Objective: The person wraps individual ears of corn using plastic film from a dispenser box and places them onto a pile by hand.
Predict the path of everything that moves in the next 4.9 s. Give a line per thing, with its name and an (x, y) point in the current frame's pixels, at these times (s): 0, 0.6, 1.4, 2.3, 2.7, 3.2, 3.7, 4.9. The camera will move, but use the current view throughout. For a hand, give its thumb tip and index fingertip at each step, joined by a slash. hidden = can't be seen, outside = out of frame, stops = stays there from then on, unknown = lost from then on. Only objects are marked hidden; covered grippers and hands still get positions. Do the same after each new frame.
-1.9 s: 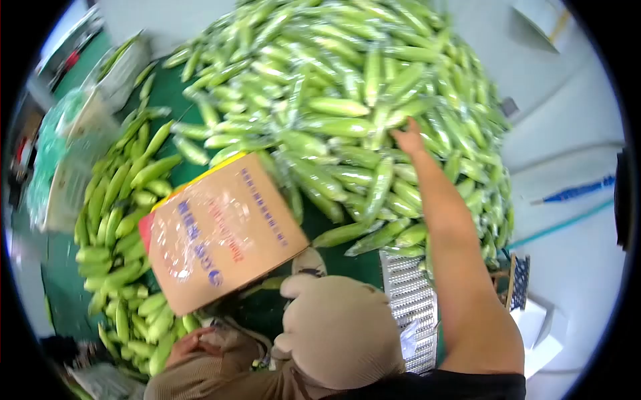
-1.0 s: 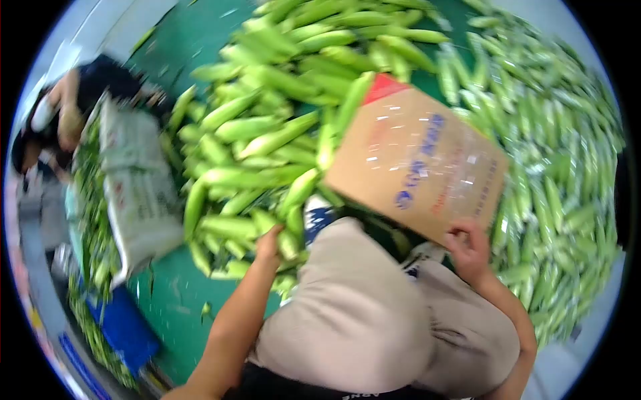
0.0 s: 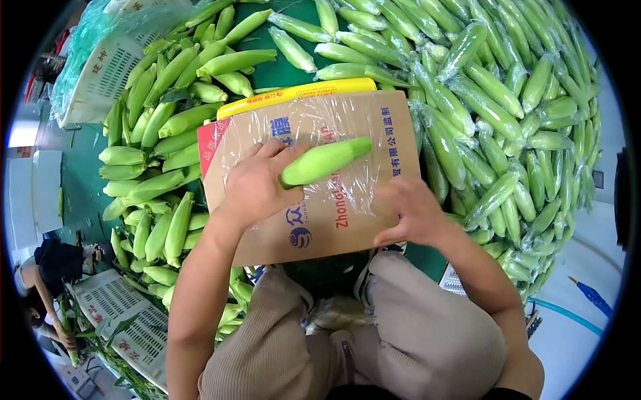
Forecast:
ear of corn: (319, 164) (307, 170) (297, 197) (329, 198) (334, 299) (264, 233) hidden hidden
left hand: (294, 187)/(306, 148) (292, 191)/(304, 146) (280, 218)/(272, 191) (305, 223)/(310, 186) (306, 316)/(311, 291) (227, 205)/(226, 174) (179, 214)/(167, 208) (295, 171)/(299, 128)
right hand: (386, 200)/(385, 185) (327, 172)/(329, 145) (326, 210)/(324, 172) (292, 173)/(276, 136) (287, 208)/(274, 167) (312, 275)/(294, 250) (570, 61)/(580, 66) (335, 157)/(339, 130)

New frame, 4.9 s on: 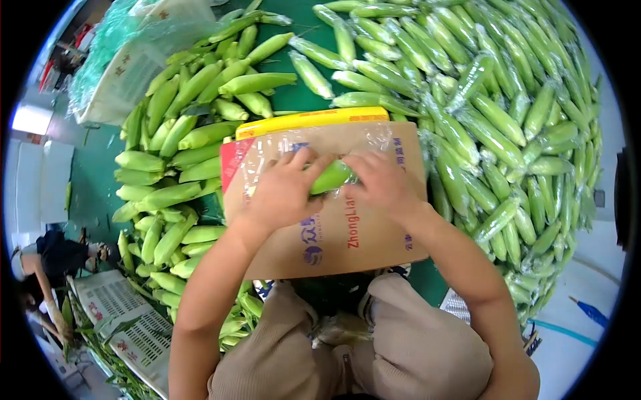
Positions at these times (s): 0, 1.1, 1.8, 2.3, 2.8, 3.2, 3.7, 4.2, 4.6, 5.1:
ear of corn: (327, 177) (292, 138) (354, 235) (336, 322) (282, 271) (544, 91) hidden hidden hidden hidden
ear of corn: hidden hidden hidden hidden hidden hidden hidden (336, 195) (338, 195) (311, 182)
left hand: (318, 196)/(325, 156) (278, 120)/(261, 101) (324, 252)/(327, 221) (317, 341)/(334, 313) (202, 242)/(210, 222) (251, 245)/(246, 221) (197, 255)/(188, 235) (317, 211)/(321, 176) (326, 209)/(329, 177) (297, 250)/(278, 214)
right hand: (355, 184)/(360, 159) (320, 170)/(318, 124) (315, 206)/(302, 168) (336, 287)/(310, 247) (324, 305)/(309, 269) (541, 94)/(533, 87) (443, 174)/(439, 155) (389, 241)/(375, 217) (403, 218)/(398, 210) (350, 202)/(348, 166)

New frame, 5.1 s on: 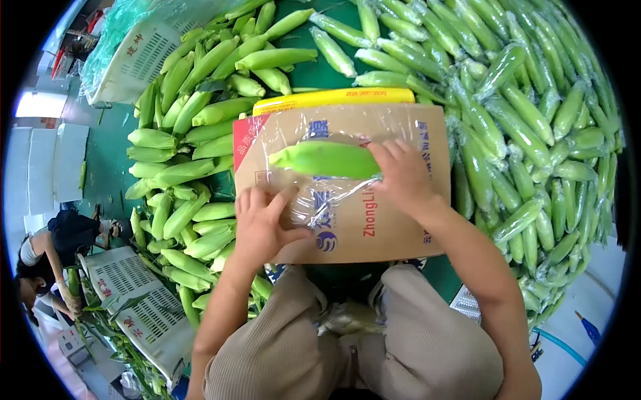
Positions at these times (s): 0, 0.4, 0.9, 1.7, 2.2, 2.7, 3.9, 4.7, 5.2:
ear of corn: (329, 160) (325, 213) (316, 132) (361, 304) (310, 277) (345, 257) hidden hidden hidden
ear of corn: hidden hidden hidden hidden hidden hidden hidden (367, 171) (330, 155)
left hand: (310, 231)/(292, 192) (280, 226)/(281, 219) (305, 118)/(298, 88) (332, 319)/(342, 292) (266, 264)/(271, 241) (351, 286)/(352, 232) (216, 224)/(204, 204) (343, 192)/(351, 150) (290, 214)/(271, 174)
right hand: (369, 184)/(369, 146) (363, 235)/(357, 191) (335, 159)/(335, 117) (326, 202)/(313, 156) (349, 309)/(337, 279) (377, 321)/(339, 310) (536, 86)/(541, 77) (436, 191)/(436, 186) (368, 177)/(374, 143)

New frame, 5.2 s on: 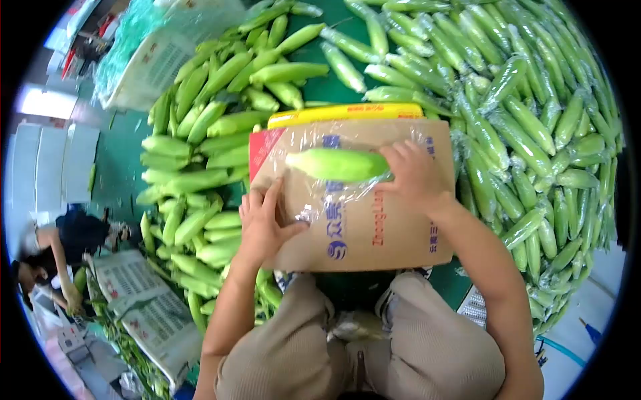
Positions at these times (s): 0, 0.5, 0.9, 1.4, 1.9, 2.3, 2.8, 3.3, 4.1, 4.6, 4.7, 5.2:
ear of corn: (340, 165) (331, 226) (339, 219) (324, 135) (379, 223) (357, 313) (302, 251) hidden hidden hidden hidden hidden
left hand: (301, 221)/(284, 182) (274, 226)/(259, 216) (318, 240)/(307, 211) (347, 162)/(354, 135) (346, 237)/(351, 206) (332, 331)/(352, 304) (234, 211)/(249, 219) (207, 204)/(199, 197) (328, 197)/(336, 157) (345, 192)/(358, 153) (344, 192)/(358, 152) (332, 199)/(335, 163)
right hand: (376, 187)/(381, 154) (366, 244)/(366, 210) (362, 238)/(364, 200) (356, 168)/(360, 132) (351, 179)/(333, 155) (352, 259)/(339, 214) (335, 288)/(330, 246) (546, 178)/(550, 160) (412, 208)/(410, 196) (427, 192)/(445, 154) (422, 207)/(445, 163) (357, 189)/(355, 149)

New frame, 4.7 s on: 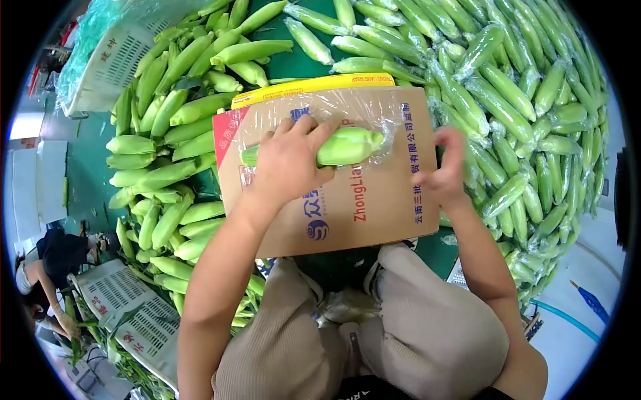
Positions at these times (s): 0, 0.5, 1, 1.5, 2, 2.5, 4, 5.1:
ear of corn: (327, 148) (313, 149) (328, 151) (304, 134) (338, 176) (361, 258) (567, 141) hidden
left hand: (324, 166)/(337, 122) (311, 175)/(313, 135) (230, 181)/(229, 179) (287, 116)/(274, 102) (310, 188)/(320, 154) (343, 288)/(341, 254) (199, 205)/(192, 199) (337, 215)/(348, 181)
right hand: (410, 178)/(432, 131) (338, 163)/(334, 119) (367, 176)/(356, 134) (329, 154)/(326, 110) (330, 189)/(324, 153) (313, 197)/(292, 156) (575, 138)/(576, 129) (412, 229)/(407, 221)

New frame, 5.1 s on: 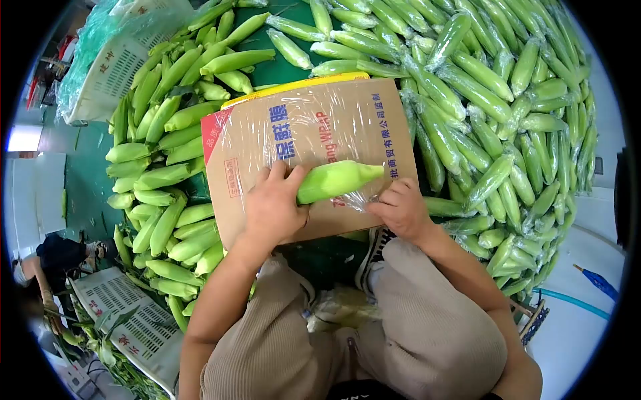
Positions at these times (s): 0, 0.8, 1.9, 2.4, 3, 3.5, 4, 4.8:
ear of corn: (333, 181) (303, 177) (292, 120) (333, 184) (319, 289) (427, 188) hidden hidden
ear of corn: hidden hidden hidden hidden hidden hidden (174, 215) (311, 142)
left hand: (304, 202)/(309, 168) (289, 200)/(275, 157) (273, 116)/(271, 86) (302, 205)/(303, 178) (292, 309)/(317, 271) (285, 216)/(282, 203) (171, 235)/(156, 218) (307, 166)/(302, 122)
right hand: (382, 213)/(374, 205) (329, 190)/(324, 151) (303, 135)/(301, 101) (296, 154)/(282, 132) (344, 309)/(326, 280) (432, 170)/(427, 148) (425, 162)/(419, 135) (333, 152)/(335, 120)

